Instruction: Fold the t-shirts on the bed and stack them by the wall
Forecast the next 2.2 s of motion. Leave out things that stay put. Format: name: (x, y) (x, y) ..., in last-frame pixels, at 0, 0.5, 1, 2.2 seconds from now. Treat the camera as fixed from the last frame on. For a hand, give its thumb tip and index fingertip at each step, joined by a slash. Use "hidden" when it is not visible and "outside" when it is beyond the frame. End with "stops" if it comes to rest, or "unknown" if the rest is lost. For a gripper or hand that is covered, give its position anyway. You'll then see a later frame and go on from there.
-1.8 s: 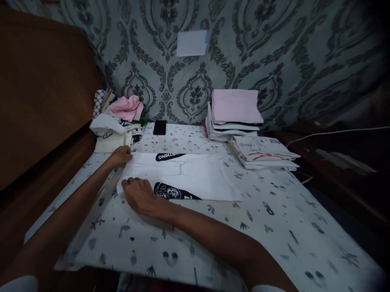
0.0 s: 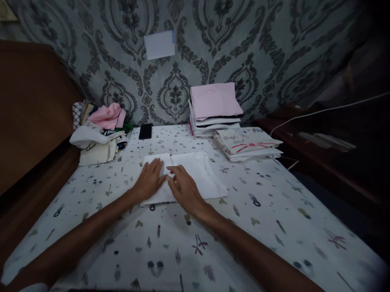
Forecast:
left hand: (164, 175)/(164, 163) (150, 156)/(148, 157) (149, 155)/(149, 156) (136, 208)/(140, 203)
right hand: (168, 176)/(164, 168) (156, 168)/(159, 157) stops

